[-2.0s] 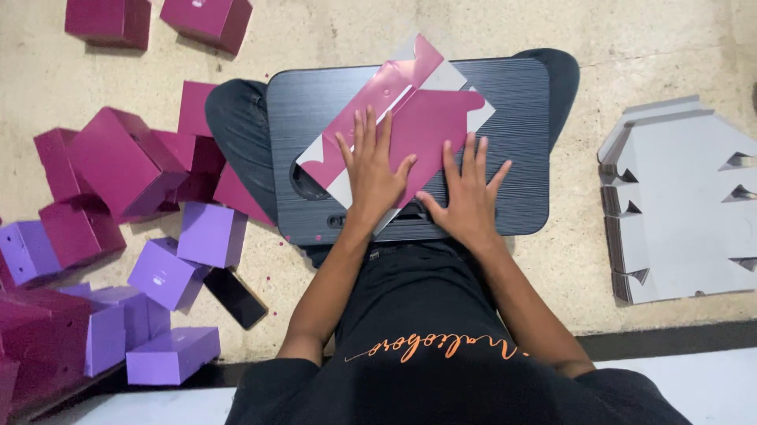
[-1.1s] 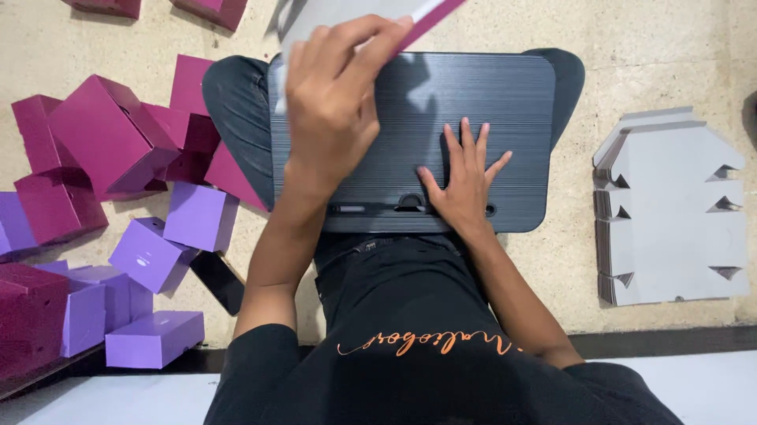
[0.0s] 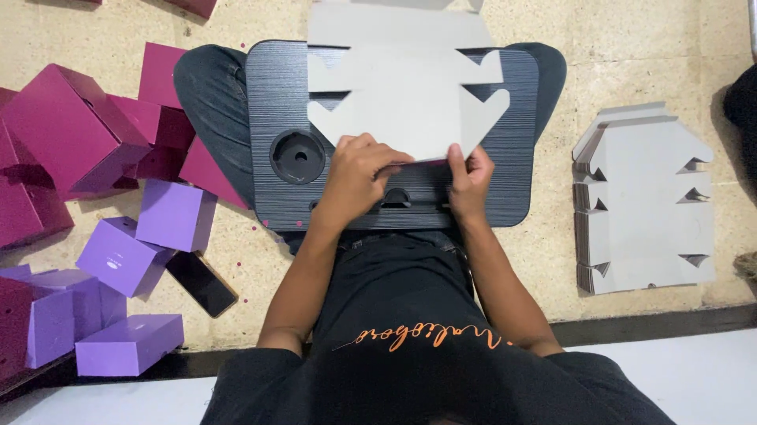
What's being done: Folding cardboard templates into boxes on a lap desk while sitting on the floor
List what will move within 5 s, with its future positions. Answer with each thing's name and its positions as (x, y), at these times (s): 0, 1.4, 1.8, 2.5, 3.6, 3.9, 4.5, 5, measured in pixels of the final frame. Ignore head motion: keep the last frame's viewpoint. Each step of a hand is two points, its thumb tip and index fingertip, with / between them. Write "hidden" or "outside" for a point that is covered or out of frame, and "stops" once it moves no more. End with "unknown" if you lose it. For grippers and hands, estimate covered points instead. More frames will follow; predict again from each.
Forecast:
magenta and grey cardboard box template: (405, 78) (403, 80) (401, 80) (400, 79) (398, 75) (398, 74) (404, 60) (415, 79)
left hand: (400, 170)/(410, 161) (413, 177)/(410, 141) (414, 176)/(410, 140) (416, 174)/(412, 139) (428, 164)/(421, 123) (428, 164)/(422, 123) (428, 165)/(424, 123) (426, 165)/(424, 151)
right hand: (459, 146)/(449, 151) (413, 163)/(422, 165) (420, 147)/(429, 151) (433, 113)/(444, 122) (422, 148)/(464, 73) (427, 117)/(472, 65) (449, 85)/(464, 71) (510, 101)/(518, 89)

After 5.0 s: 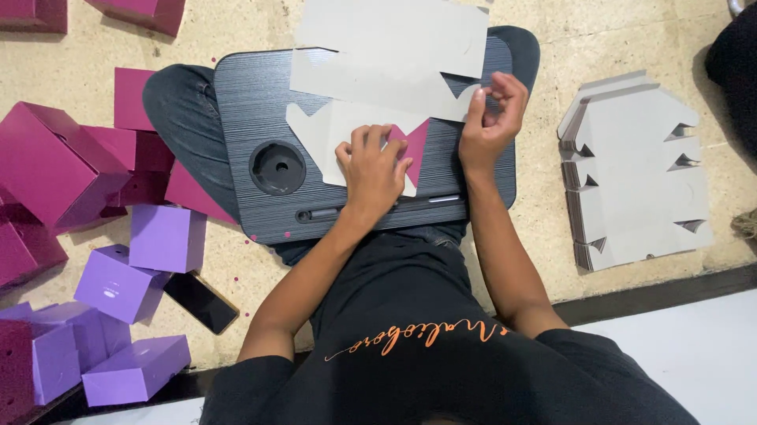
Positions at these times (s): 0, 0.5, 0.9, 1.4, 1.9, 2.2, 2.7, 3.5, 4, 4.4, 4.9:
magenta and grey cardboard box template: (384, 77) (395, 74) (402, 66) (405, 74) (405, 76) (402, 83) (399, 85) (404, 86) (412, 90) (417, 93) (402, 86)
left hand: (408, 162)/(404, 148) (411, 171)/(421, 115) (412, 174)/(427, 121) (411, 171)/(429, 120) (419, 168)/(431, 122) (435, 171)/(432, 119) (426, 184)/(428, 127) (405, 194)/(422, 139) (405, 199)/(421, 142) (405, 202)/(424, 145) (409, 201)/(422, 150)
right hand: (482, 89)/(490, 77) (449, 102)/(443, 99) (435, 112)/(430, 104) (434, 110)/(454, 67) (456, 79)/(459, 73) (459, 76)/(472, 64) (474, 77)/(494, 55) (491, 79)/(486, 69) (519, 70)/(546, 47) (524, 73)/(542, 53) (504, 90)/(532, 55)

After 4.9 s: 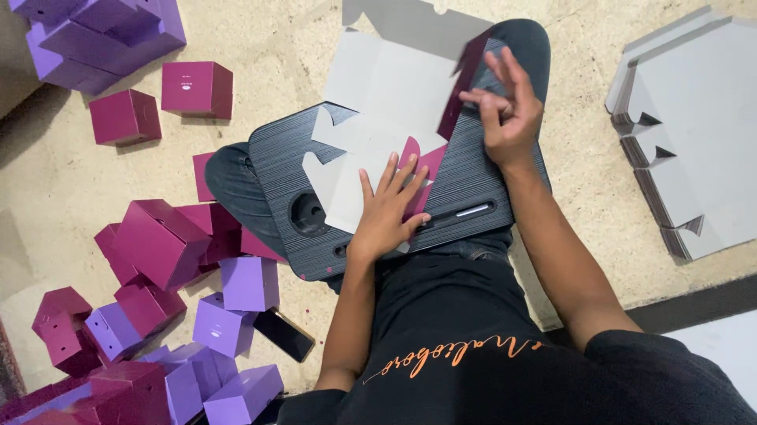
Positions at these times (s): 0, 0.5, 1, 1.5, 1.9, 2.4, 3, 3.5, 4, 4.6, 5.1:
magenta and grey cardboard box template: (388, 116) (380, 120) (376, 118) (377, 114) (374, 116) (370, 129) (364, 126) (371, 107) (365, 98) stops
left hand: (427, 218)/(427, 167) (470, 193)/(474, 142) (450, 163)/(437, 123) (443, 161)/(430, 126) (442, 166)/(429, 131) (439, 180)/(424, 145) (444, 195)/(424, 155) (443, 160)/(432, 124) (428, 144)/(414, 109) (409, 145)/(413, 112) (403, 142)/(406, 110)
right hand: (486, 93)/(505, 51) (443, 108)/(450, 73) (435, 110)/(434, 104) (430, 119)/(444, 121) (434, 113)/(449, 115) (436, 105)/(454, 108) (439, 103)/(454, 106) (431, 109)/(442, 85) (418, 115)/(442, 63) (421, 112)/(438, 58) (406, 163)/(410, 121)

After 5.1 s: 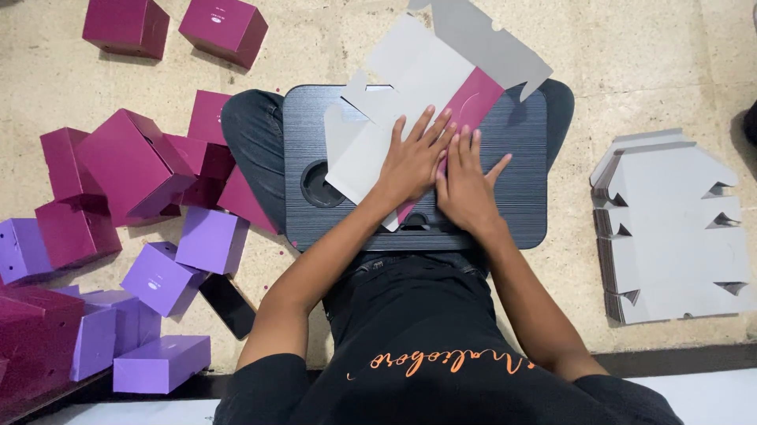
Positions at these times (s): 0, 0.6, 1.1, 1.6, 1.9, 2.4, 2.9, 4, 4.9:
magenta and grey cardboard box template: (421, 104) (424, 103) (414, 97) (418, 94) (420, 96) (418, 98) (425, 115) (387, 121) (382, 129)
left hand: (445, 153)/(458, 126) (445, 151)/(457, 123) (441, 144)/(451, 114) (442, 145)/(451, 114) (443, 147)/(451, 116) (443, 151)/(451, 116) (442, 166)/(452, 136) (388, 164)/(409, 161) (474, 192)/(473, 165)
right hand: (438, 173)/(454, 138) (395, 219)/(441, 159) (423, 194)/(440, 151) (425, 193)/(460, 113) (437, 178)/(471, 84) (443, 152)/(470, 96) (449, 168)/(466, 132) (507, 169)/(503, 147) (474, 151)/(490, 138)

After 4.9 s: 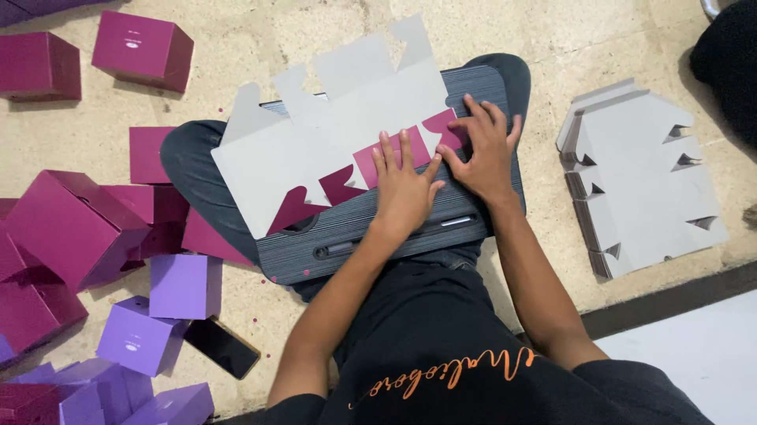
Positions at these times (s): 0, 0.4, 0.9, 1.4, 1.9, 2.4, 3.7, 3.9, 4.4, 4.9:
magenta and grey cardboard box template: (337, 139) (338, 135) (341, 136) (356, 91) (357, 111) (391, 112) (408, 109) stops
left hand: (445, 187)/(438, 159) (436, 179)/(433, 160) (428, 184)/(428, 172) (398, 177)/(377, 138) (354, 214)/(365, 159) (396, 196)/(379, 156) (426, 206)/(411, 155) stops
right hand: (437, 145)/(450, 128) (455, 137)/(449, 130) (474, 158)/(450, 149) (400, 212)/(391, 195) (430, 188)/(448, 160) (397, 214)/(402, 203) (428, 186)/(434, 188) (427, 176)/(433, 178) (428, 181)/(431, 181) (455, 163)/(470, 145)

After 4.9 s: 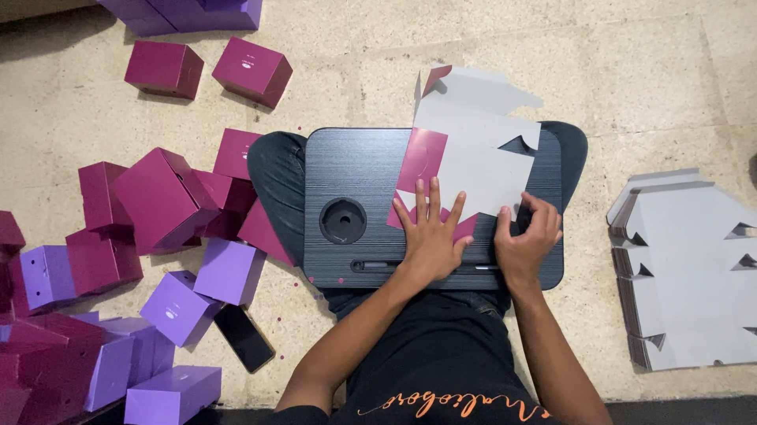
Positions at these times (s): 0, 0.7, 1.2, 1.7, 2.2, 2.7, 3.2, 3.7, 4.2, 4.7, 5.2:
left hand: (472, 240)/(463, 195) (471, 231)/(458, 201) (469, 229)/(458, 204) (471, 234)/(455, 203) (471, 236)/(467, 205) (470, 239)/(475, 228) (470, 238)/(476, 227) (471, 238)/(476, 227) (469, 237)/(474, 226) (470, 236)/(475, 224) (469, 237)/(474, 218)
right hand: (504, 210)/(521, 196) (500, 211)/(527, 189) (497, 219)/(552, 204) (485, 215)/(484, 197) (479, 208)/(486, 195) (478, 201)/(486, 201) (483, 186)/(496, 191) (489, 173)/(506, 182) (488, 165)/(507, 177) (488, 160)/(507, 176) (503, 145)/(520, 166)

